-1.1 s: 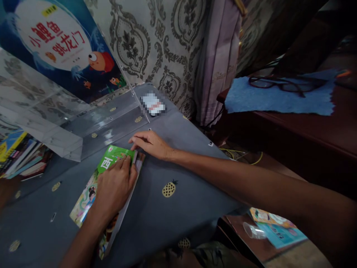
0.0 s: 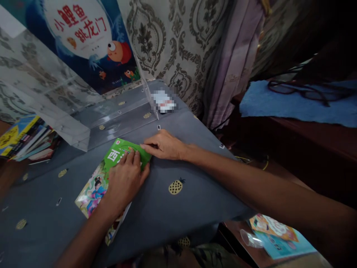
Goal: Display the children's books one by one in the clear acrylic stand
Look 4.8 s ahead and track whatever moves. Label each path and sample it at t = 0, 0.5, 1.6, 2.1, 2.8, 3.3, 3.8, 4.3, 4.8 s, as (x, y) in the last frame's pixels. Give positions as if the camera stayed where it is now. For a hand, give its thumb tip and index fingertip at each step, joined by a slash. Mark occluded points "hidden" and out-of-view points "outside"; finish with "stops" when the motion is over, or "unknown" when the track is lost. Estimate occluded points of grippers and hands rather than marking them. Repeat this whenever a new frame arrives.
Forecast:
green Journey to the West book: (113, 183) (117, 186) (133, 162) (129, 159) (130, 161) (130, 161) (128, 163) (125, 163) (123, 166)
left hand: (145, 163)/(139, 153) (119, 151)/(120, 144) (111, 146)/(112, 145) (153, 181)/(149, 163) (155, 187)/(154, 172) (155, 188)/(154, 177) (154, 188)/(154, 173) (143, 200)/(147, 180) (111, 223)/(114, 204)
right hand: (141, 146)/(154, 153) (141, 150)/(152, 157) (140, 138)/(135, 134) (140, 137)/(135, 134) (144, 155)/(142, 162) (143, 157)/(143, 165) (158, 182)/(153, 184) (160, 192)/(156, 193) (122, 231)/(113, 215)

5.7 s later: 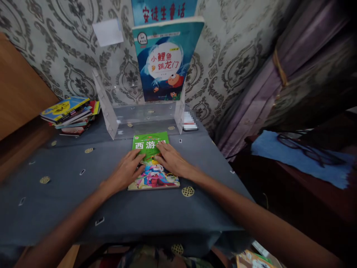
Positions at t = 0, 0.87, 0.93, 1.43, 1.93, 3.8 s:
green Journey to the West book: (153, 159) (152, 162) (153, 162) (153, 164) (160, 157) (162, 157)
left hand: (144, 165)/(146, 156) (140, 148)/(140, 141) (140, 148)/(140, 141) (139, 144)/(140, 144) (136, 133)/(138, 134) unknown
right hand: (155, 157)/(155, 146) (162, 155)/(163, 144) (161, 157)/(164, 145) (162, 159)/(165, 145) (179, 145)/(177, 133) (191, 146)/(178, 141)

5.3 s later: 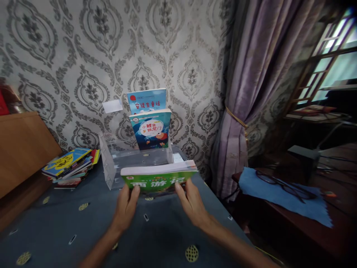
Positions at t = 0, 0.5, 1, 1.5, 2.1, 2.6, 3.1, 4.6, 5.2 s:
green Journey to the West book: (158, 182) (156, 162) (153, 123) (153, 126) (149, 123) (151, 130) stops
dark blue little carp book: (151, 130) (151, 130) (151, 130) (151, 130) (151, 130) hidden hidden hidden (148, 110)
left hand: (137, 185)/(135, 198) (134, 165)/(133, 176) (133, 126)/(135, 126) (136, 126)/(138, 126) (135, 119)/(138, 124) (139, 123)/(135, 126) (141, 129)/(135, 129) (126, 107)/(135, 118) (137, 115)/(138, 122)
right hand: (176, 182)/(171, 178) (172, 162)/(170, 158) (169, 123)/(166, 120) (167, 124)/(164, 122) (161, 118)/(161, 120) (163, 124)/(165, 129) (165, 128)/(164, 127) (157, 112)/(160, 108) (157, 113)/(161, 110)

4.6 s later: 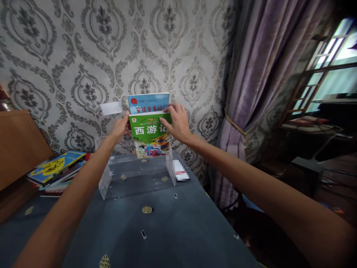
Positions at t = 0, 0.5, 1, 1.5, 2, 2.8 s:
dark blue little carp book: hidden (149, 114) (123, 132) (107, 128) (99, 132) (93, 135)
left hand: (126, 109)/(135, 122) (137, 118)/(138, 125) (113, 120)/(113, 121) (81, 119)/(91, 121) (64, 128)/(80, 128) (62, 131)/(77, 129)

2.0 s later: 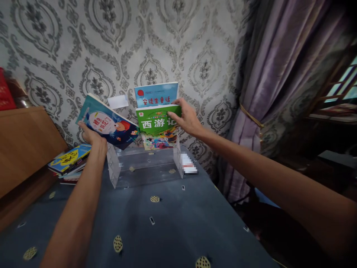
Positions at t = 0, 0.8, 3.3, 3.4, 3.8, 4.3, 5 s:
green Journey to the West book: (159, 129) (158, 128) (163, 145) stops
dark blue little carp book: (108, 125) (103, 129) (134, 161) (142, 160) (151, 144) (151, 104) (154, 114)
right hand: (169, 113)/(170, 106) (169, 113)/(171, 106) (146, 140)/(149, 139) (146, 140)/(148, 137) (153, 151)/(155, 152) (169, 113)/(168, 110) (172, 119)/(172, 118)

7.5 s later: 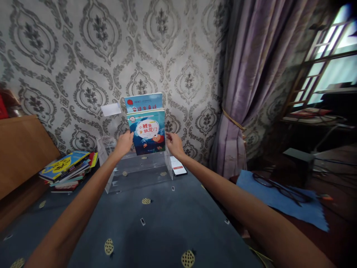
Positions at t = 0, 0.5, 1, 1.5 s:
left hand: (133, 133)/(133, 136) (134, 140)/(134, 141) (135, 143)/(134, 144) (131, 166)/(136, 160)
right hand: (168, 140)/(164, 134) (172, 150)/(167, 145) (171, 164)/(167, 156) (173, 178)/(171, 174)

